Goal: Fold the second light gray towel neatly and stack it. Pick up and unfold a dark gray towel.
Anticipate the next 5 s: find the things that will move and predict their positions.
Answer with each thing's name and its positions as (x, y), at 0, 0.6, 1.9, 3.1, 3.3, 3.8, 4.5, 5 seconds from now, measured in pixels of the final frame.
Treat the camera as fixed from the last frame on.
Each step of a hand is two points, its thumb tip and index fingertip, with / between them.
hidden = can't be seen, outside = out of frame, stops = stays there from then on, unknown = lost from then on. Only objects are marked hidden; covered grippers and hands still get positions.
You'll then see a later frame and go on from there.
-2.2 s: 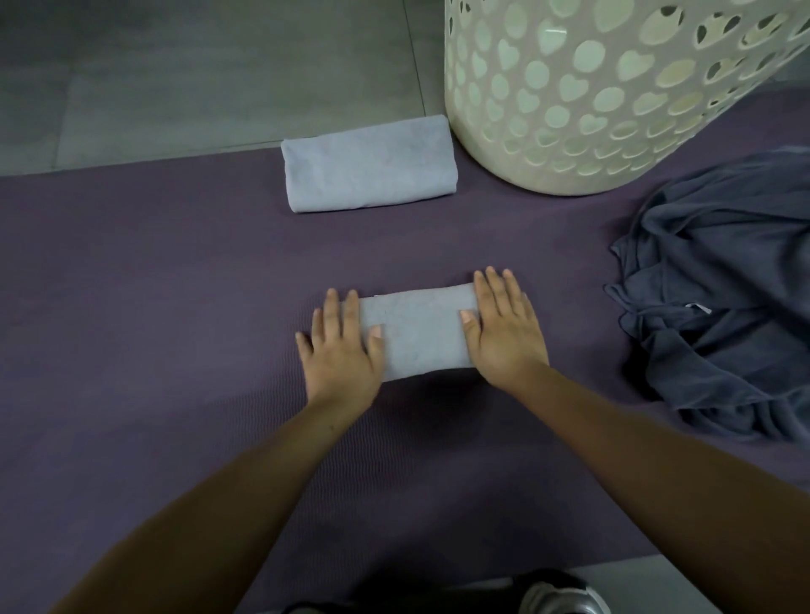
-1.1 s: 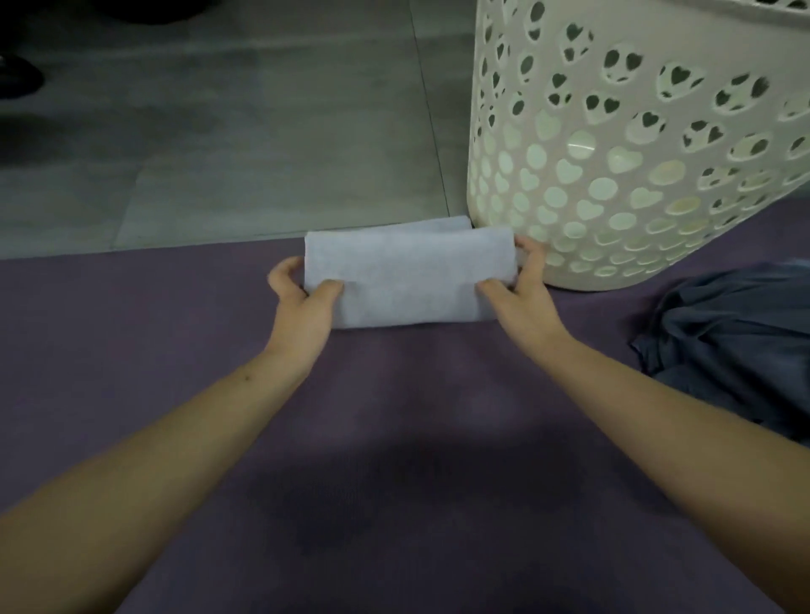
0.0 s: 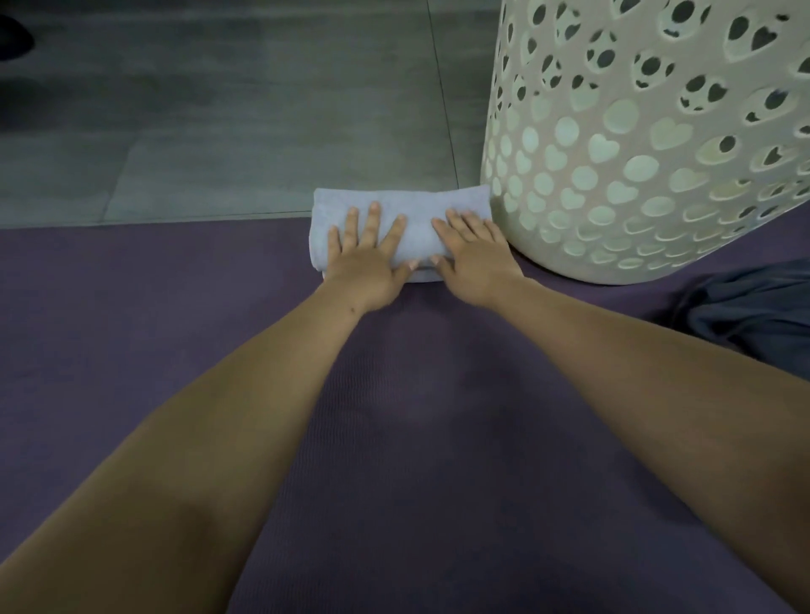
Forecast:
dark gray towel with logo: (762, 310) (762, 310) outside (482, 530) (484, 522) (499, 532) (510, 564) (443, 576)
left hand: (413, 258)/(400, 213) (450, 279)/(453, 223) outside (324, 482)/(312, 503) (336, 484)/(335, 491) (440, 506)/(441, 481) (457, 410)/(455, 413) (305, 454)/(341, 444)
right hand: (434, 253)/(438, 215) (523, 307)/(510, 298) outside (495, 431)/(516, 392) (522, 420)/(547, 384) (562, 406)/(559, 407) (436, 573)/(438, 542) (421, 471)/(419, 388)

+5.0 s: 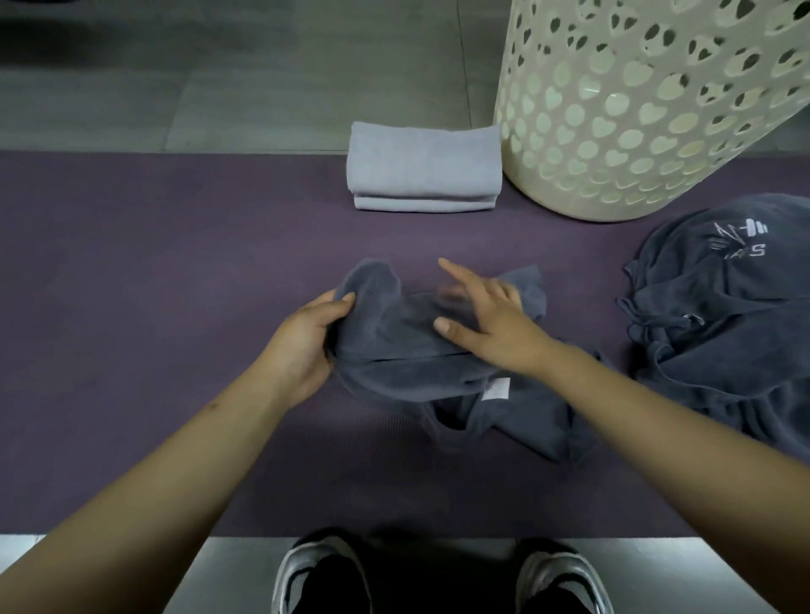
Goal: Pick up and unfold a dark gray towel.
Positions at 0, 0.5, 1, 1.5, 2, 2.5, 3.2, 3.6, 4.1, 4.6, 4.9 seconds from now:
dark gray towel with logo: (449, 361) (395, 372) (366, 388) (332, 371) (337, 385) (327, 369) (327, 358) (325, 384) (338, 387) (450, 378) (509, 395)
left hand: (354, 294)/(379, 291) (182, 332)/(193, 336) (150, 379)/(158, 386) (80, 424)/(102, 431) (171, 429)/(106, 419) (322, 397)/(326, 396) (334, 302)/(353, 315) (318, 346)/(309, 356) (416, 341)/(390, 355) (586, 192)/(555, 230) (670, 285)/(665, 296)
right hand: (435, 316)/(435, 267) (412, 320)/(434, 305) (391, 352)/(407, 327) (278, 209)/(286, 205) (283, 312)/(274, 281) (399, 343)/(407, 318) (388, 314)/(400, 305) (389, 376)/(398, 364) (444, 367)/(467, 377) (652, 294)/(677, 349) (706, 276)/(661, 268)

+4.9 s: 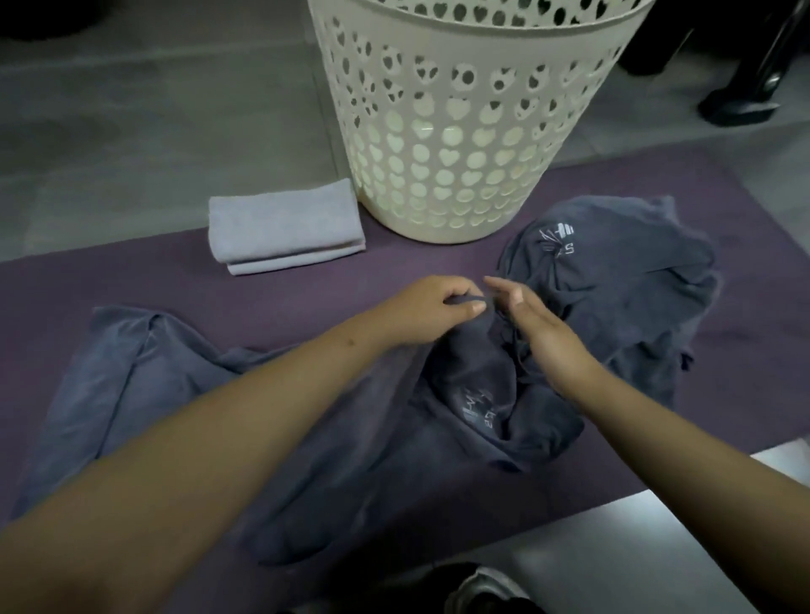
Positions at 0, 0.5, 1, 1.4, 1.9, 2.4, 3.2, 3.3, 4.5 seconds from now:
dark gray towel with logo: (354, 437) (390, 409) (426, 397) (456, 395) (473, 389) (567, 366) (401, 373) (367, 384) (239, 418)
left hand: (483, 301)/(483, 311) (445, 246)/(444, 263) (551, 261)/(554, 278) (581, 274)/(575, 280) (562, 161)/(582, 169) (664, 117)/(673, 135) (419, 178)/(424, 188) (361, 196)/(370, 205) (86, 360)/(84, 337)
right hand: (504, 289)/(477, 287) (557, 303)/(588, 310) (569, 293)/(572, 283) (598, 255)/(613, 269) (579, 375)/(595, 394) (808, 298)/(806, 346) (562, 249)/(558, 270) (504, 252)/(502, 273) (299, 315)/(303, 306)

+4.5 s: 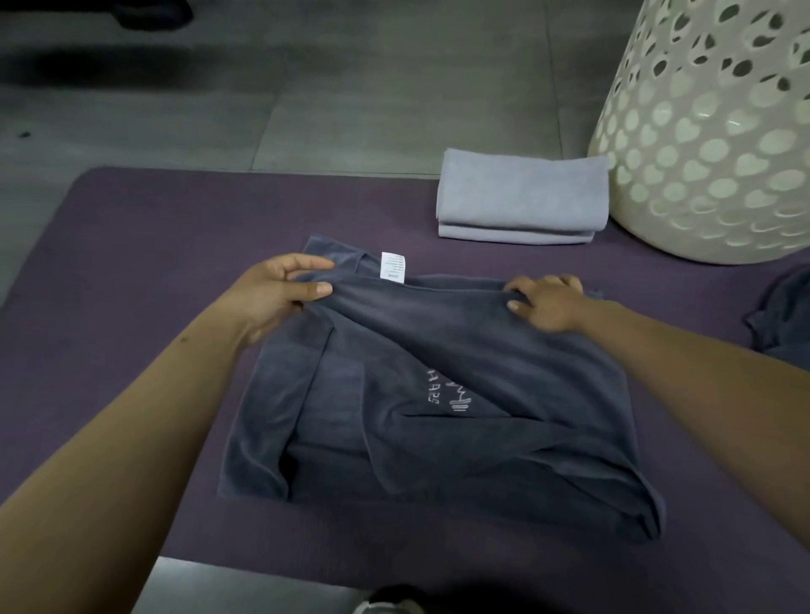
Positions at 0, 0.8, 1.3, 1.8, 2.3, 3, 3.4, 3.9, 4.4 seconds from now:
dark gray towel with logo: (443, 392) (465, 395) (456, 392) (454, 400) (435, 372) (443, 362) (452, 365) (449, 352) (442, 348)
left hand: (329, 291)/(335, 269) (345, 252)/(341, 269) (314, 249)/(309, 255) (339, 244)/(324, 245) (310, 219)/(313, 226) (339, 390)/(347, 403) (354, 367)/(349, 387) (250, 410)/(247, 423) (243, 429)/(231, 429)
right hand: (508, 299)/(506, 288) (598, 295)/(601, 300) (607, 280)/(604, 291) (596, 308)/(621, 324) (600, 245)/(604, 240) (537, 376)/(545, 376) (546, 375)/(547, 386) (485, 496)/(470, 481) (489, 505)/(466, 475)

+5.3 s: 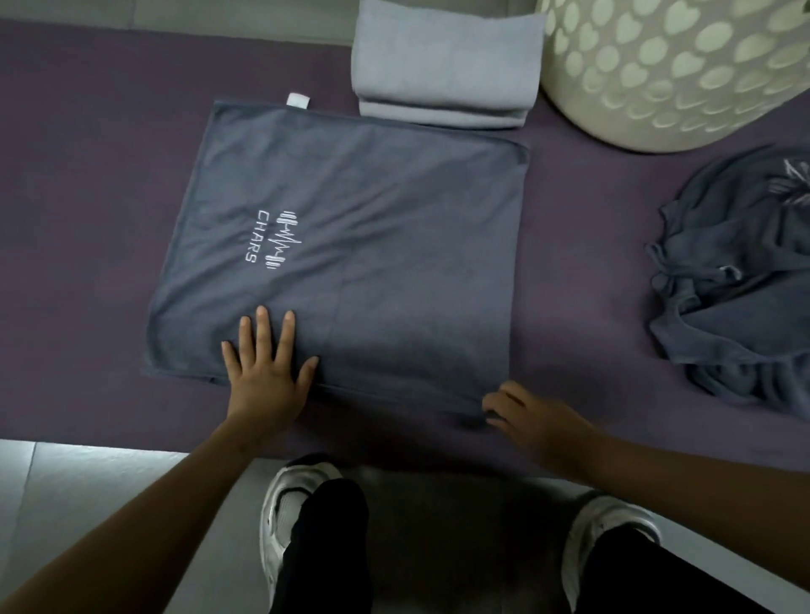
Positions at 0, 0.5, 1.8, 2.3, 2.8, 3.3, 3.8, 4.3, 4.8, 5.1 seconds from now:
dark gray towel with logo: (348, 253) (346, 253) (349, 262) (350, 278) (360, 288) (360, 288) (360, 288) (356, 277) stops
left hand: (317, 352)/(290, 322) (328, 370)/(305, 331) (172, 320)/(156, 337) (180, 372)/(147, 383) (327, 330)/(324, 285) (353, 250)/(346, 206) (336, 183)/(290, 124) stops
right hand: (486, 407)/(486, 406) (475, 390)/(505, 371) (472, 384)/(477, 350) (494, 409)/(488, 357) (404, 327)/(406, 299) (434, 215)/(444, 180) (509, 154)/(515, 143) (517, 145)/(518, 145) (531, 138)/(526, 144) (521, 134)/(516, 137)

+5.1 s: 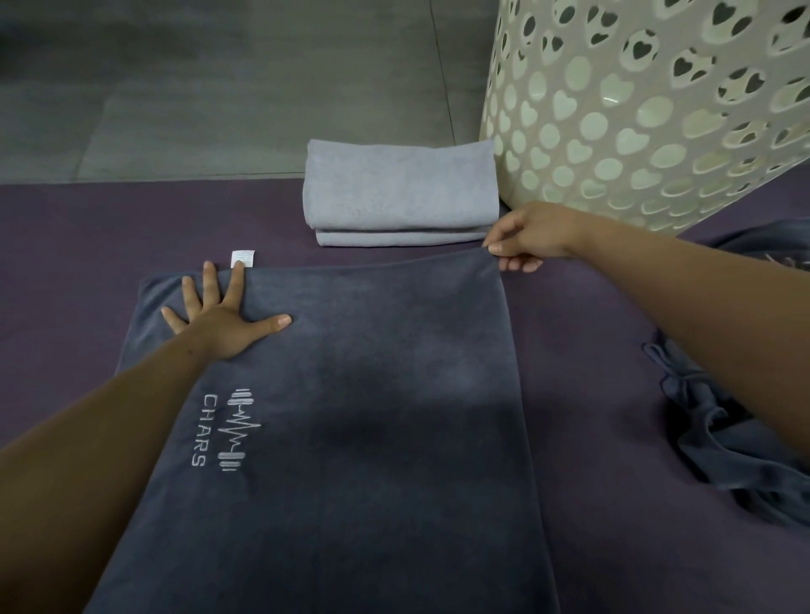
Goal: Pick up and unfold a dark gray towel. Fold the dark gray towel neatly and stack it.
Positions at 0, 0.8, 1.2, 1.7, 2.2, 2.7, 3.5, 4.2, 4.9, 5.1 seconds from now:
dark gray towel with logo: (323, 428) (326, 430) (326, 430) (326, 435) (349, 439) (426, 439) (430, 426) (428, 433) (426, 427) (426, 425)
left hand: (295, 319)/(244, 263) (295, 318)/(245, 263) (284, 310)/(239, 263) (177, 317)/(130, 302) (261, 294)/(251, 284) (429, 306)/(432, 291) (377, 313)/(346, 271) (382, 365)/(371, 320) (421, 513)/(394, 530) outside/(500, 572)
right hand: (490, 250)/(485, 253) (498, 249)/(505, 242) (464, 294)/(483, 257) (430, 332)/(439, 287) (412, 352)/(409, 334) (461, 312)/(470, 323) (493, 274)/(499, 280) (446, 381)/(437, 372) (522, 465)/(504, 474) (540, 476)/(508, 503)

